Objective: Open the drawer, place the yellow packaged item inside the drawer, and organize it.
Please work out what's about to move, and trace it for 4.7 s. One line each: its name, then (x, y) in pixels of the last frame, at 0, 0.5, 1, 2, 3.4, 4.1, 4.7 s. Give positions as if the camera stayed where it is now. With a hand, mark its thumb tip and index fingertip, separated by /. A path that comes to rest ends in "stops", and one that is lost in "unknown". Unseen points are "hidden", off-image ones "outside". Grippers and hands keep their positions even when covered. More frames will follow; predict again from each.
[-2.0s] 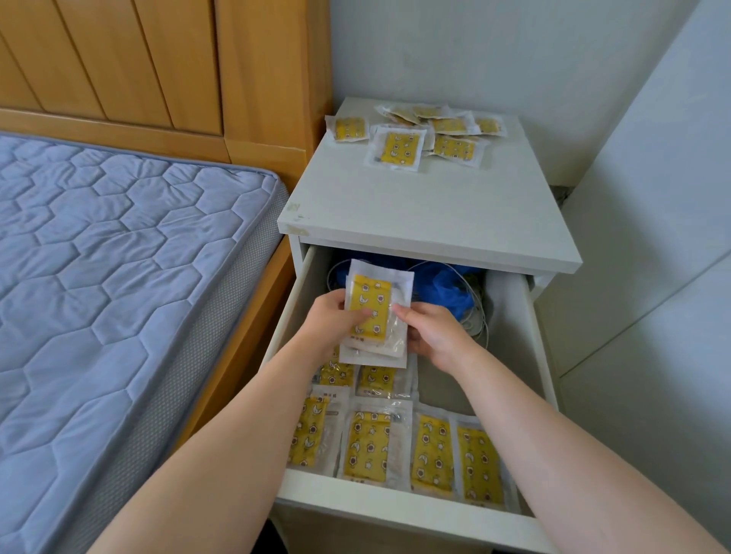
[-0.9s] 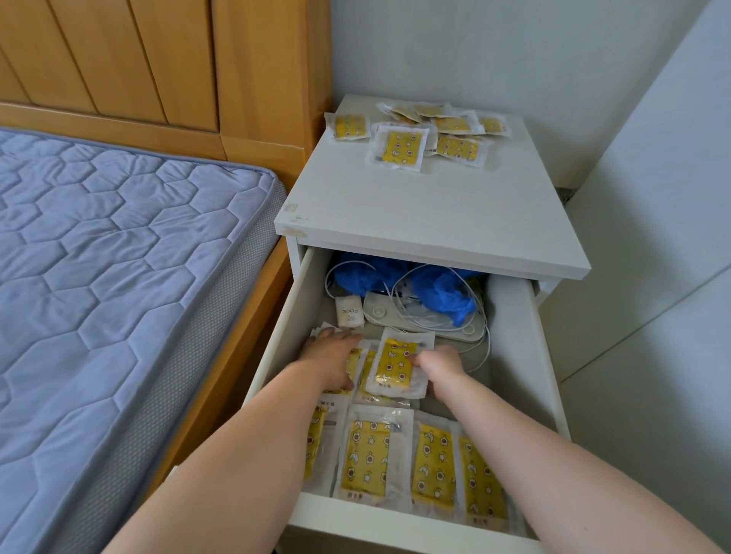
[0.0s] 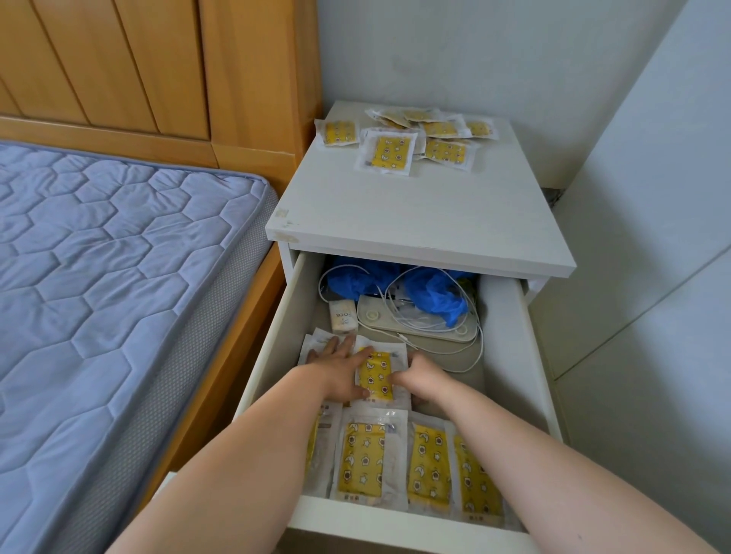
yellow packet: (447, 152) (447, 152) (447, 152) (438, 163) (414, 191) (409, 185) (409, 185)
yellow packet: hidden hidden hidden (456, 137) (456, 137) (452, 143) (438, 174)
left hand: (368, 391)/(371, 341) (387, 307)/(396, 286) (379, 208)/(366, 185) (386, 191)/(382, 174) (407, 198)/(391, 163) (400, 197)/(386, 166) (399, 194)/(384, 165)
right hand: (386, 377)/(386, 365) (433, 305)/(427, 281) (443, 220)/(448, 195) (455, 162)/(449, 170) (409, 187)/(430, 194) (446, 159)/(449, 175) (444, 149)/(440, 153)

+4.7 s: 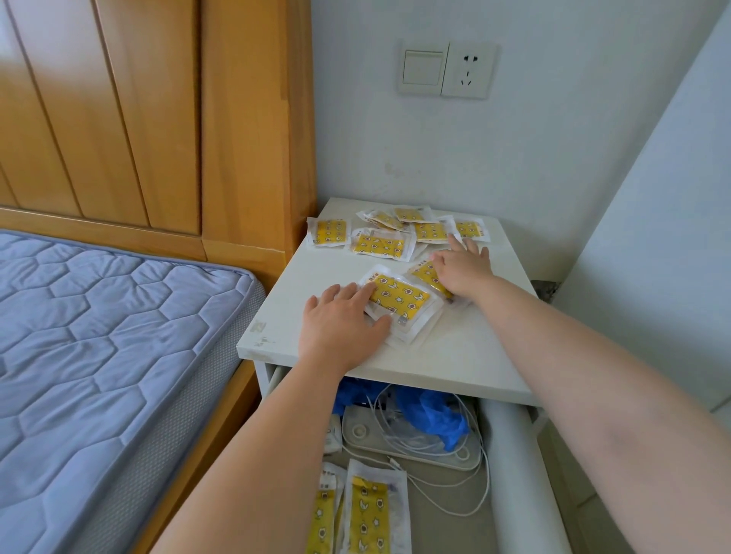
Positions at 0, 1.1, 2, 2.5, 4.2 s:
yellow packet: (399, 297) (399, 297) (399, 297) (399, 297) (423, 313)
yellow packet: (431, 232) (431, 232) (477, 268) (439, 283) (481, 310)
left hand: (388, 308)/(372, 273) (386, 309)/(371, 274) (386, 308)/(372, 274) (384, 307)/(373, 272) (417, 329)/(393, 289)
right hand: (436, 253)/(432, 254) (499, 272)/(494, 273) (476, 276)/(484, 268) (444, 278)/(447, 280) (488, 316)/(505, 308)

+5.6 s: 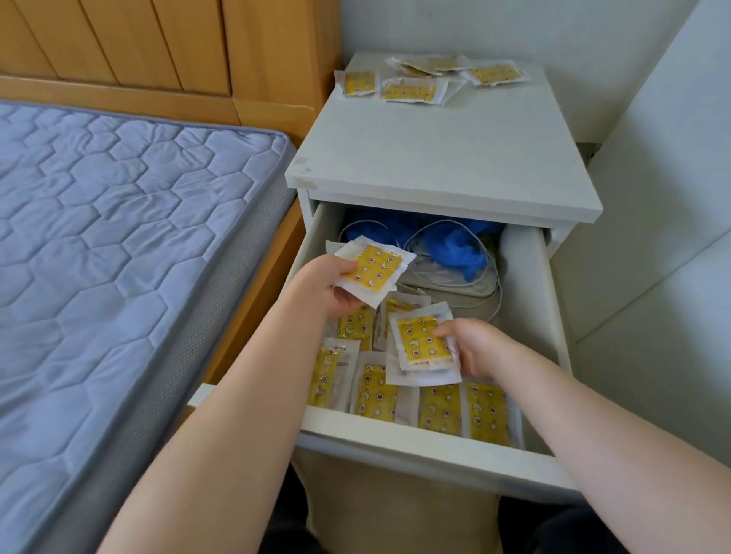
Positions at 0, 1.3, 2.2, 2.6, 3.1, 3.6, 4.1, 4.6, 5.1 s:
yellow packet: (372, 268) hidden hidden (373, 394) (372, 395) (375, 385) (375, 385) hidden hidden
yellow packet: (423, 339) (406, 295) (453, 329) (449, 407) (446, 406) (444, 397) (444, 397) hidden hidden
left hand: (363, 272)/(356, 269) (394, 290)/(396, 271) (413, 357)/(420, 321) (401, 388)/(409, 349) (398, 396)/(409, 345) (424, 300)/(430, 285) (395, 147)/(396, 130) (390, 104)/(375, 75) (421, 86)/(416, 52)
right hand: (432, 338)/(426, 336) (430, 288)/(434, 284) (460, 305)/(471, 306) (436, 383)/(446, 367) (428, 385)/(435, 352) (450, 299)/(445, 285) (474, 160)/(459, 153) (469, 101)/(489, 81) (457, 68)/(458, 50)

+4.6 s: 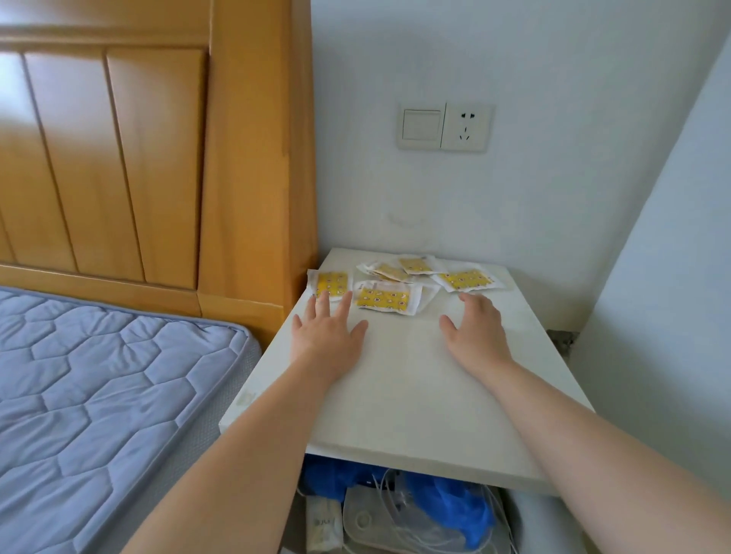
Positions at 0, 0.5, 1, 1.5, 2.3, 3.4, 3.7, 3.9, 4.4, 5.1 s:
yellow packet: (331, 283) (331, 283) (327, 289) (329, 327) (328, 335) stops
yellow packet: (384, 298) (384, 298) (398, 312) (422, 356) (431, 374) stops
yellow packet: (389, 272) (389, 272) (395, 277) (408, 305) (410, 324) stops
yellow packet: (466, 279) (466, 279) (466, 279) (491, 318) (470, 338) hidden hidden hidden hidden hidden
yellow packet: (417, 265) (417, 265) (417, 265) (417, 265) (465, 277) (490, 345) (498, 348) (513, 332) (511, 338) (505, 339)
yellow packet: hidden hidden (367, 274) (373, 299) (373, 307) stops
yellow packet: hidden hidden hidden (436, 289) (432, 309) stops
left hand: (361, 317)/(346, 286) (394, 291)/(388, 261) (393, 300)/(388, 281) (414, 340)/(401, 313) (412, 338)/(395, 305) (407, 335)/(393, 318) (407, 335)/(393, 320) (407, 336)/(392, 326) (399, 325)/(389, 309) (408, 318)/(402, 307)
right hand: (445, 315)/(462, 294) (428, 275)/(428, 258) (420, 289)/(417, 285) (434, 331)/(423, 327) (445, 287)/(450, 287) (481, 346)/(467, 307) (486, 359)/(496, 341) (490, 344)/(502, 330) (500, 329)/(515, 337) (498, 330)/(509, 337)

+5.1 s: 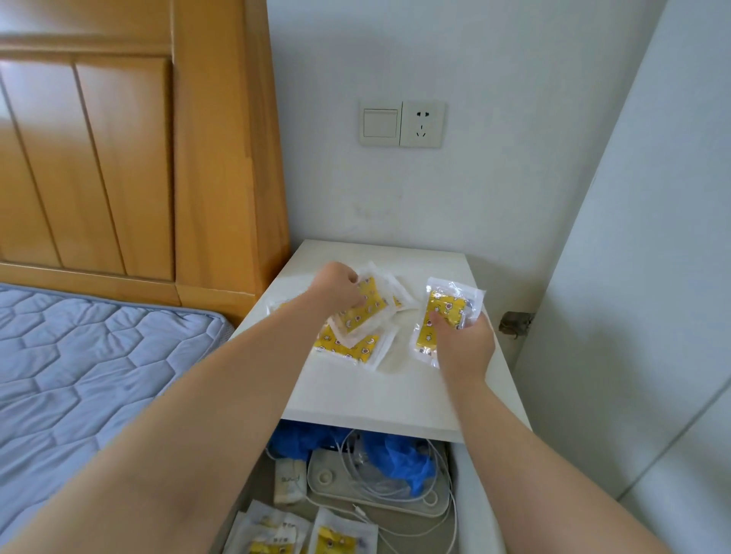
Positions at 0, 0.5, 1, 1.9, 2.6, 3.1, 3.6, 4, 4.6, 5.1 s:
yellow packet: (354, 346) (354, 346) (361, 357) (374, 376) outside hidden hidden hidden hidden hidden
yellow packet: (363, 306) (357, 332) (349, 343) (386, 332) (345, 492) (265, 517) (247, 513) (244, 492) (239, 491) (289, 537)
yellow packet: (443, 320) (444, 319) (443, 319) (464, 330) (446, 485) (411, 528) outside outside hidden hidden
left hand: (360, 303)/(354, 293) (361, 329)/(350, 323) (361, 336)/(366, 317) (379, 328)/(366, 319) (335, 490)/(339, 466) (259, 505)/(257, 485) (243, 498)/(240, 478) (240, 483)/(241, 456) (235, 480)/(235, 451) (288, 532)/(288, 496)
right hand: (435, 312)/(446, 317) (433, 312)/(445, 319) (433, 312)/(446, 316) (454, 317)/(457, 326) (431, 463)/(437, 470) (411, 510)/(407, 503) outside/(371, 550) (283, 545)/(320, 542) (264, 553)/outside (306, 515)/(304, 503)

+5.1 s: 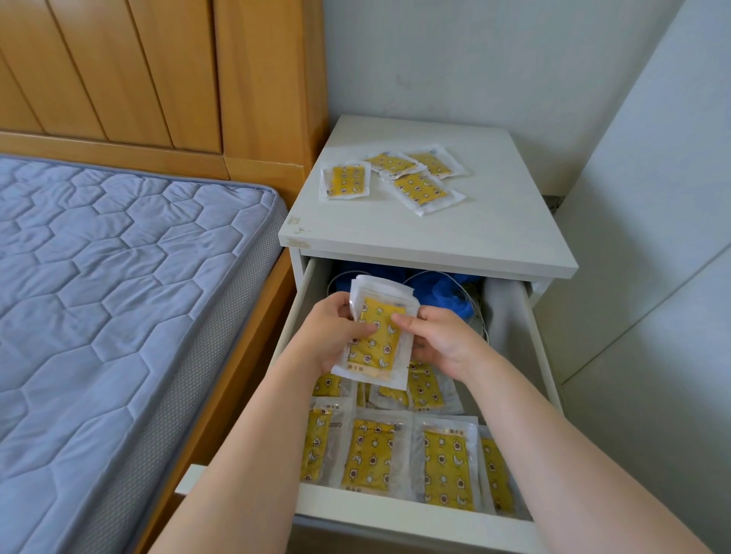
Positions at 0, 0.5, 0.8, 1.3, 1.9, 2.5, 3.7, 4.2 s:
yellow packet: (377, 332) (400, 322) (428, 369) (429, 378) (427, 380) (407, 376) stops
left hand: (378, 327)/(373, 308) (371, 321)/(358, 307) (360, 346)/(356, 328) (362, 375)/(365, 331) (355, 380)/(355, 335) (357, 376)/(354, 336) (371, 381)/(368, 334) (388, 352)/(384, 310)
right hand: (389, 319)/(384, 314) (407, 317)/(406, 302) (435, 365)/(437, 359) (438, 372)/(442, 372) (434, 375)/(443, 372) (411, 372)/(422, 370) (397, 375)/(431, 362) (417, 347)/(443, 327)

